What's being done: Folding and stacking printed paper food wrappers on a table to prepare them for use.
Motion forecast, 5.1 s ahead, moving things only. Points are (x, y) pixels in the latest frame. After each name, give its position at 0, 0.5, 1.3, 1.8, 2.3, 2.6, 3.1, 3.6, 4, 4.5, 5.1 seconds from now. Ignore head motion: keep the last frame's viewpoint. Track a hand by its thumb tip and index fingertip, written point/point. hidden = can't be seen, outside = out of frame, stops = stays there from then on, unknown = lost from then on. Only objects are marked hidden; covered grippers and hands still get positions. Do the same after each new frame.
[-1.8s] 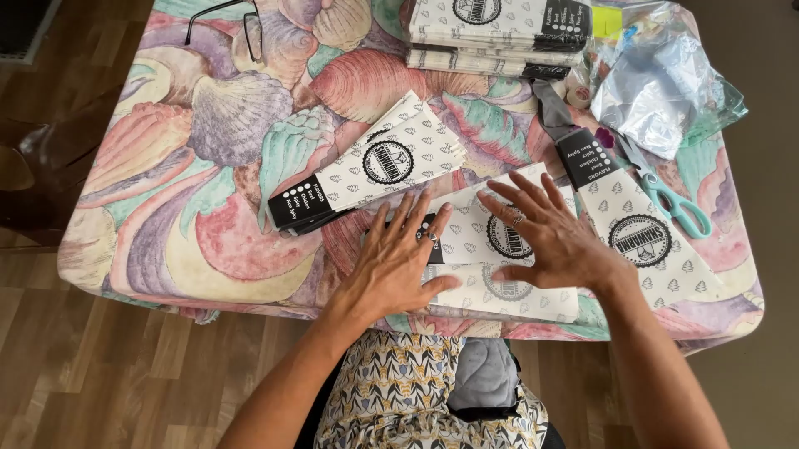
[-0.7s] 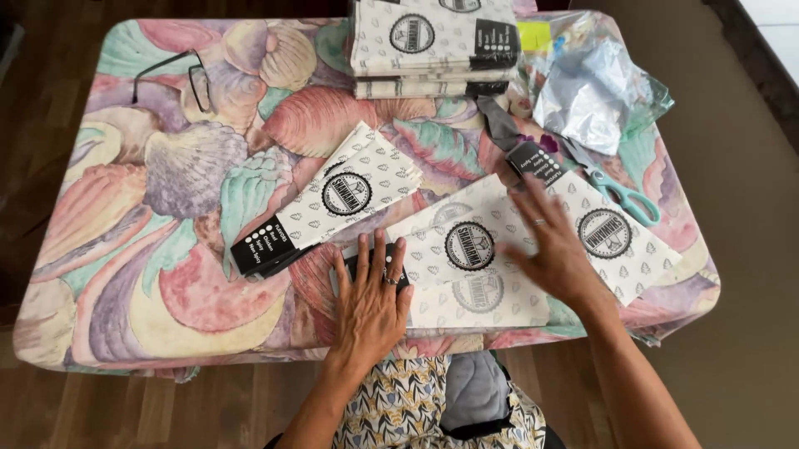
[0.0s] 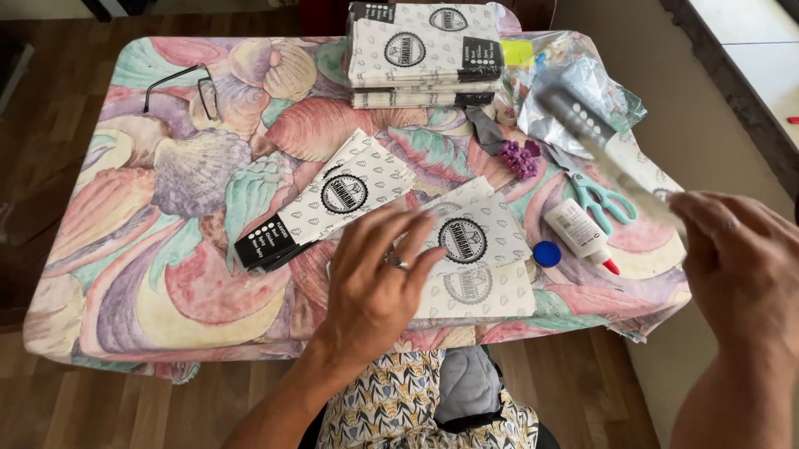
bunch of printed paper wrappers: (618, 152) (504, 323) (459, 314) (509, 383) (498, 329) (474, 334) (462, 353) (496, 413) (495, 402) (470, 335) (469, 340)
printed paper wrapper: hidden hidden (452, 251) (436, 230) (438, 253) (438, 253) (438, 253) hidden hidden hidden hidden
printed paper wrapper: hidden hidden hidden hidden hidden hidden (461, 319) (437, 218) (437, 239) stops
left hand: (443, 245)/(432, 217) (472, 302)/(460, 288) (421, 247)/(419, 249) (412, 242)/(414, 243) (462, 348)/(446, 320) (453, 351)/(439, 340) (457, 343)/(450, 325) (404, 201)/(394, 200) (433, 288)/(402, 285) (450, 330)/(426, 334) (427, 270)/(424, 271)
right hand: (679, 199)/(671, 203) (530, 277)/(506, 278) (471, 327)/(482, 325) (502, 440)/(509, 410) (484, 349)/(499, 349) (484, 335)/(499, 336) (470, 334)/(470, 308) outside/(496, 427) (503, 402)/(505, 397) (477, 324)/(493, 321) (488, 356)/(483, 336)

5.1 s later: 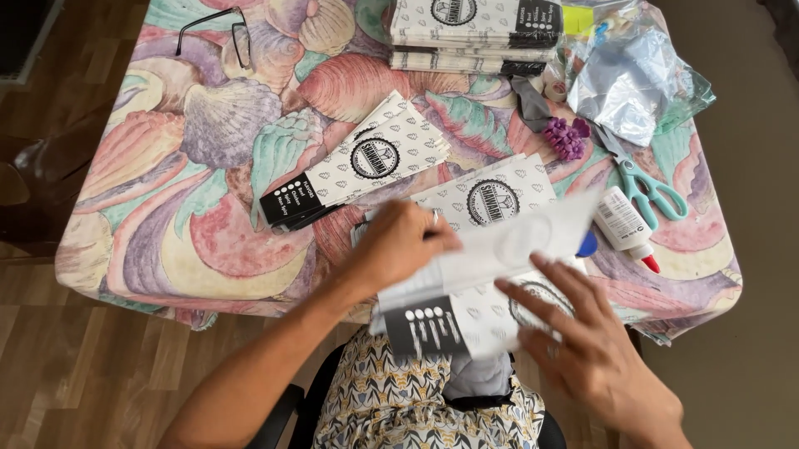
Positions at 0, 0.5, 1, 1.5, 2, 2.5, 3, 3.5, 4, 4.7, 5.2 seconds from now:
bunch of printed paper wrappers: (499, 318) (502, 379) (496, 327) (503, 312) (492, 322) (519, 364) (521, 226) (473, 223) (474, 222) (463, 223) (474, 223)
printed paper wrapper: (493, 252) (476, 199) (475, 220) (476, 218) (476, 218) hidden hidden hidden hidden hidden hidden
printed paper wrapper: hidden hidden hidden hidden (500, 268) (481, 198) hidden hidden hidden hidden hidden
left hand: (457, 243)/(453, 243) (441, 193)/(441, 194) (444, 237)/(444, 223) (485, 322)/(471, 305) (475, 262)/(455, 282) (445, 181)/(446, 186) (455, 273)/(421, 273) (442, 271)/(429, 230) (426, 266)/(430, 215) (446, 246)/(442, 204) (403, 210)/(407, 199)
right hand: (515, 336)/(513, 315) (517, 447)/(520, 408) (508, 364)/(518, 360) (504, 324)/(507, 299) (511, 337)/(521, 322) outside/(526, 395) (550, 198)/(534, 203) (479, 283)/(470, 206) (509, 267)/(468, 184) (455, 244)/(448, 200) (493, 237)/(510, 181)

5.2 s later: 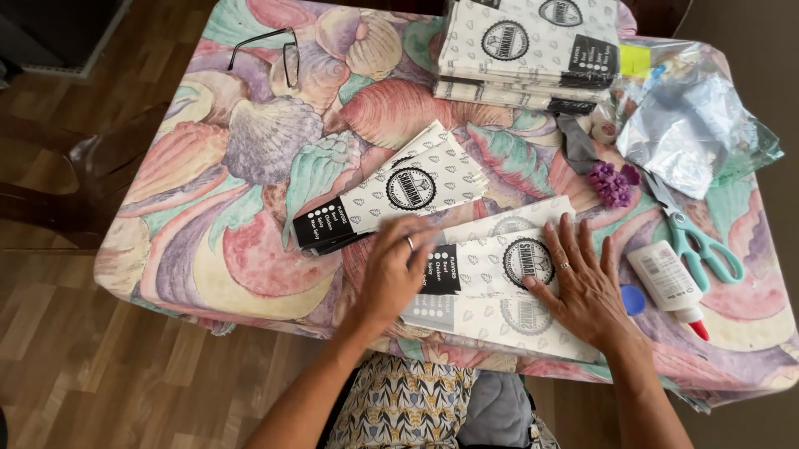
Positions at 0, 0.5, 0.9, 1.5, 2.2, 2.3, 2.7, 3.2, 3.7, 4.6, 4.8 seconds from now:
bunch of printed paper wrappers: hidden (393, 192) (527, 183) (522, 337) outside outside (536, 390) (523, 393) (530, 377) (523, 404) (533, 431)
printed paper wrapper: hidden hidden hidden (576, 304) (511, 245) (501, 253) (508, 259) (508, 259) (508, 259) (508, 259) hidden
printed paper wrapper: hidden hidden hidden hidden hidden hidden hidden hidden hidden (539, 373) (535, 306)
left hand: (433, 244)/(437, 233) (383, 200)/(380, 200) (483, 191)/(468, 195) (542, 295)/(527, 290) (512, 266)/(499, 259) (509, 286)/(497, 272) (505, 331)/(503, 322) (477, 301)/(478, 292) (507, 372)/(501, 360) (528, 374)/(514, 368) (520, 274)/(511, 267)
right hand: (523, 279)/(546, 223) (534, 277)/(549, 222) (608, 282)/(644, 228) (579, 343)/(587, 335) outside outside (557, 413)/(564, 409) (555, 408)/(555, 396) (554, 389)/(544, 361) (573, 410)/(568, 397) outside

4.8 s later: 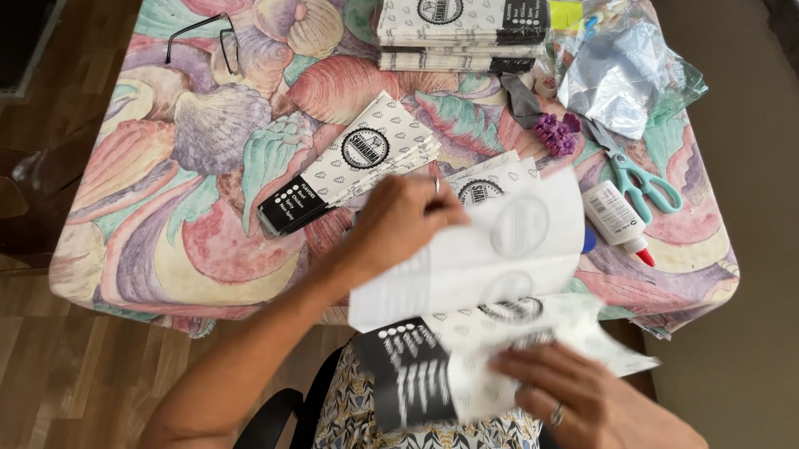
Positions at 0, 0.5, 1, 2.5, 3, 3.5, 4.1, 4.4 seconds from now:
bunch of printed paper wrappers: (493, 359) (491, 417) (493, 340) (491, 423) (492, 316) (486, 331) (489, 414) (489, 383)
printed paper wrapper: (481, 243) (470, 206) (468, 213) hidden hidden hidden hidden hidden
printed paper wrapper: hidden hidden hidden hidden hidden (491, 303) (466, 176) (463, 199)
left hand: (469, 220)/(461, 215) (445, 204)/(442, 203) (476, 349)/(459, 324) (440, 179)/(429, 178) (485, 346)/(458, 320) (481, 328)/(469, 315) (449, 177)/(440, 172) (462, 253)/(446, 225)
right hand: (519, 424)/(527, 399) (503, 440)/(515, 429) (502, 343)/(498, 330) outside/(522, 421) (506, 330)/(506, 317) (492, 323)/(499, 299) (508, 418)/(529, 415) (507, 362)/(522, 365)

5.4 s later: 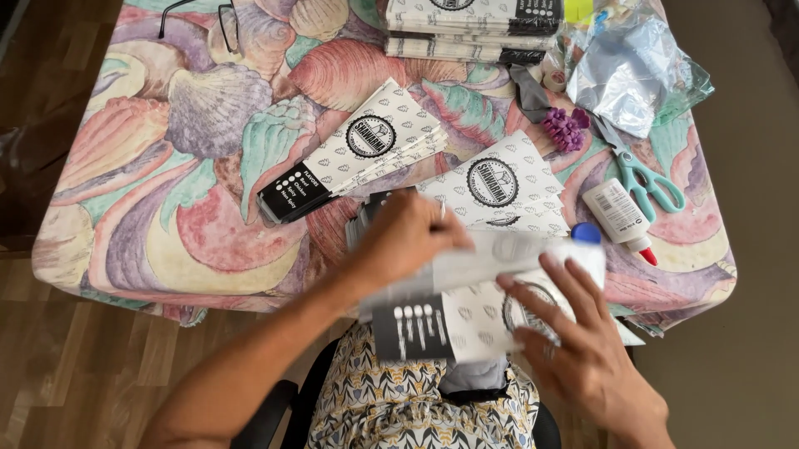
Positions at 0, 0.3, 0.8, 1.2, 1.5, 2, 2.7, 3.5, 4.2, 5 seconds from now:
bunch of printed paper wrappers: (487, 319) (491, 389) (487, 335) (474, 339) (475, 347) (493, 326) (489, 310) (485, 380) (492, 312) (539, 338)
printed paper wrapper: (487, 258) (484, 139) (475, 176) (492, 194) (467, 195) (465, 196) (465, 196) hidden hidden hidden
printed paper wrapper: hidden hidden hidden hidden hidden hidden (497, 272) (464, 187) (465, 185) hidden
printed paper wrapper: hidden hidden hidden hidden hidden hidden hidden hidden (496, 294) (484, 177)
left hand: (466, 233)/(466, 246) (450, 132)/(441, 127) (446, 193)/(438, 197) (459, 164)/(448, 166) (439, 181)/(439, 182) (477, 333)/(446, 325) (467, 268)/(459, 274) (467, 215)/(439, 210) (484, 308)/(475, 289) (466, 187)/(452, 179)
right hand: (514, 344)/(522, 338) (503, 435)/(517, 416) (500, 360)/(523, 361) (496, 355)/(513, 357) (495, 356)/(510, 355) (498, 330)/(507, 319) (506, 329)/(513, 319) (516, 359)/(518, 353) (505, 308)/(518, 291) (621, 325)/(603, 307)

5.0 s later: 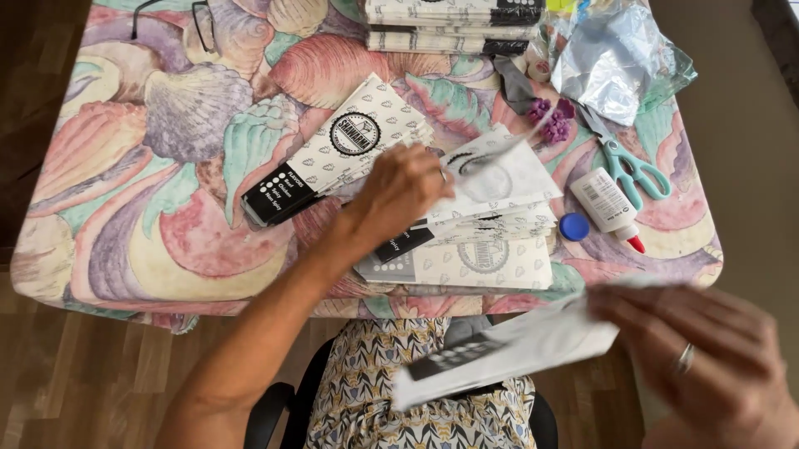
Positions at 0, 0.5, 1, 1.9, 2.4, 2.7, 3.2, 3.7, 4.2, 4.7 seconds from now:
bunch of printed paper wrappers: (531, 343) (476, 191) (456, 197) (467, 211) (482, 205) stops
left hand: (454, 188)/(440, 180) (314, 181)/(342, 171) (418, 260)/(424, 182) (416, 264)/(422, 188) (429, 255)/(418, 205) (420, 250)/(420, 197) (423, 254)/(424, 202) (417, 244)/(425, 203) (417, 249)/(427, 201) (417, 251)/(422, 204)
right hand: (612, 329)/(593, 310) (498, 185)/(481, 188) (493, 256)/(433, 155) (501, 257)/(455, 173) (453, 284)/(448, 269) (442, 286)/(446, 251) (479, 272)/(489, 241) (471, 253)/(479, 224) (504, 250)/(518, 211) (478, 219)/(485, 176)

